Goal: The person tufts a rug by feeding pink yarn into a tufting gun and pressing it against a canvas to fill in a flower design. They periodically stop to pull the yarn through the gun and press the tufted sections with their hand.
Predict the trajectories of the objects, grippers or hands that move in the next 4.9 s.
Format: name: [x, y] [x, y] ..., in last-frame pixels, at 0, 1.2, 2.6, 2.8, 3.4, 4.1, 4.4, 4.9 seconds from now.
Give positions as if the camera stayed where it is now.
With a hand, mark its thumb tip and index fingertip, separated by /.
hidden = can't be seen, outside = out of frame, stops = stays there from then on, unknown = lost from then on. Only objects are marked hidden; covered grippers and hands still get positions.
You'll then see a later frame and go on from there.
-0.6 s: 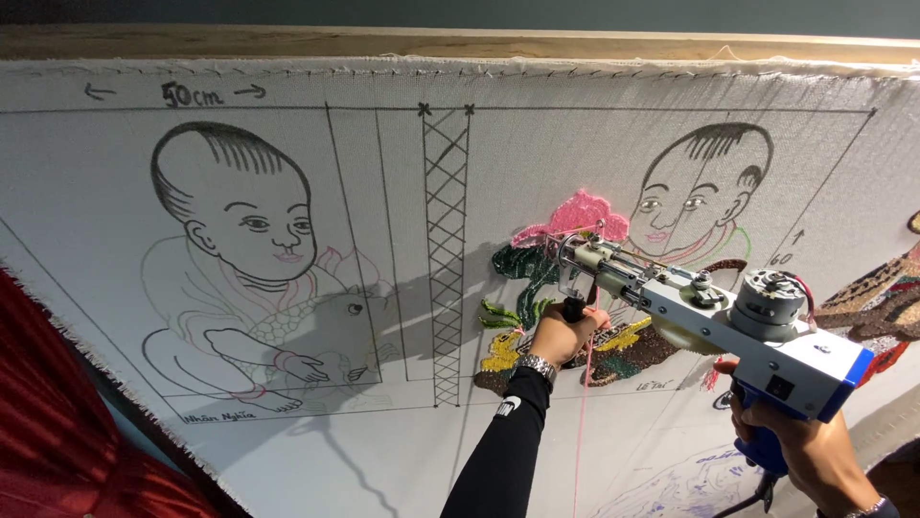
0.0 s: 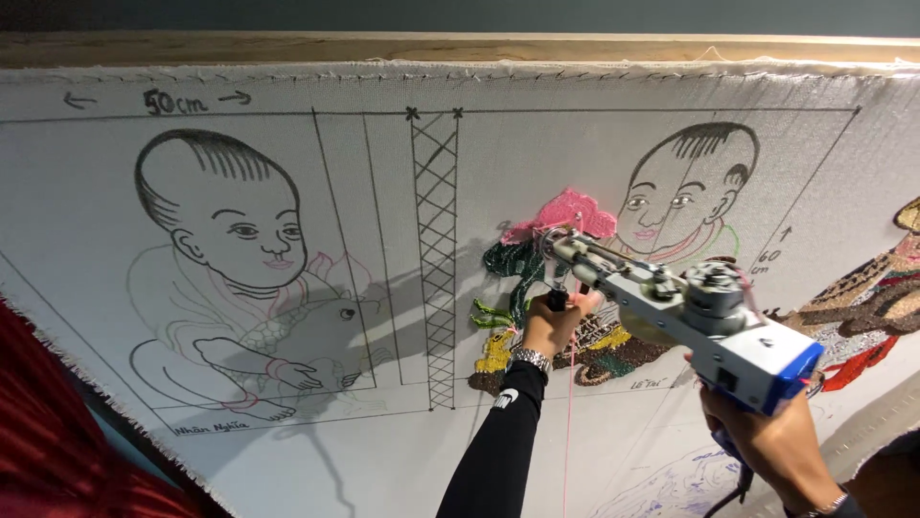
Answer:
silver and blue tufting gun: [690, 319] [640, 334] [642, 344] [642, 346] [686, 397] [532, 380] [496, 395] [493, 401]
left hand: [594, 299]/[587, 309] [573, 286]/[572, 280] [570, 290]/[560, 288] [568, 292]/[551, 285] [583, 330]/[574, 343] [448, 399]/[455, 414] [422, 417]/[434, 441] [421, 426]/[430, 451]
right hand: [706, 396]/[695, 363] [698, 411]/[696, 350] [754, 385]/[713, 323] [746, 374]/[707, 326] [771, 437]/[742, 364] [648, 287]/[592, 297] [518, 252]/[526, 251] [524, 256]/[529, 259]

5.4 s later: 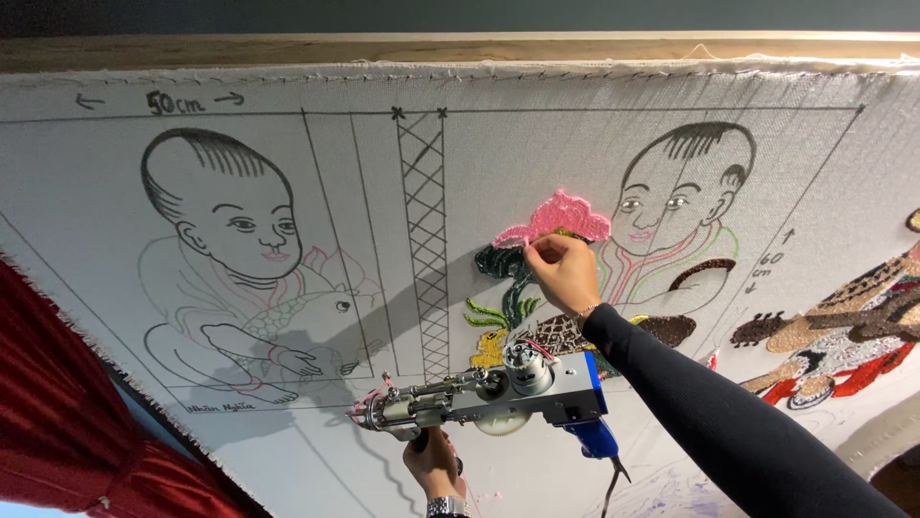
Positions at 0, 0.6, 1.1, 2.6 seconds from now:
silver and blue tufting gun: [506, 397] [507, 400] [501, 399] [537, 393]
left hand: [431, 414]/[439, 436] [431, 419]/[438, 439] [429, 421]/[438, 444] [457, 407]/[461, 426]
right hand: [528, 249]/[534, 254] [525, 239]/[531, 243] [528, 250]/[536, 248] [591, 346]/[593, 341]

